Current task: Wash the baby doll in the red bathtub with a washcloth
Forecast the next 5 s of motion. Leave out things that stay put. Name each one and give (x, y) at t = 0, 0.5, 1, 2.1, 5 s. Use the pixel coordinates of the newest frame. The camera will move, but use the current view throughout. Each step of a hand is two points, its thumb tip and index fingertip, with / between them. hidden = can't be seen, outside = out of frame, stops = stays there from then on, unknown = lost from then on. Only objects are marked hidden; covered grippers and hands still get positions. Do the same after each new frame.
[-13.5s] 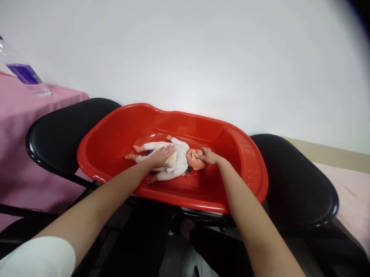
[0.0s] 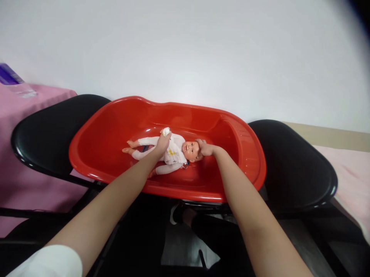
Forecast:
white patterned washcloth: (171, 152) (180, 152) (188, 151) (189, 147) (194, 146)
left hand: (181, 141)/(175, 132) (179, 143)/(185, 139) (191, 160)/(192, 145) (190, 162)/(190, 141) (195, 154)/(195, 141)
right hand: (196, 161)/(194, 143) (197, 159)/(194, 143) (197, 159)/(194, 144) (198, 159)/(194, 143) (195, 155)/(196, 133)

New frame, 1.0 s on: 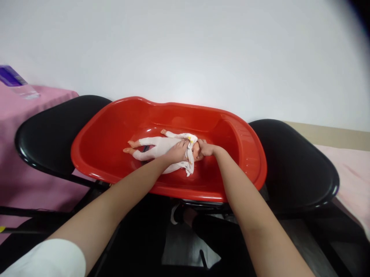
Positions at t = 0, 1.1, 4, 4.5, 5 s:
white patterned washcloth: (188, 151) (189, 147) (194, 146) (193, 143) hidden
left hand: (191, 160)/(192, 145) (191, 162)/(190, 141) (196, 154)/(196, 140) unknown
right hand: (198, 159)/(195, 143) (198, 159)/(195, 143) (195, 155)/(196, 133) (193, 147)/(196, 145) unknown

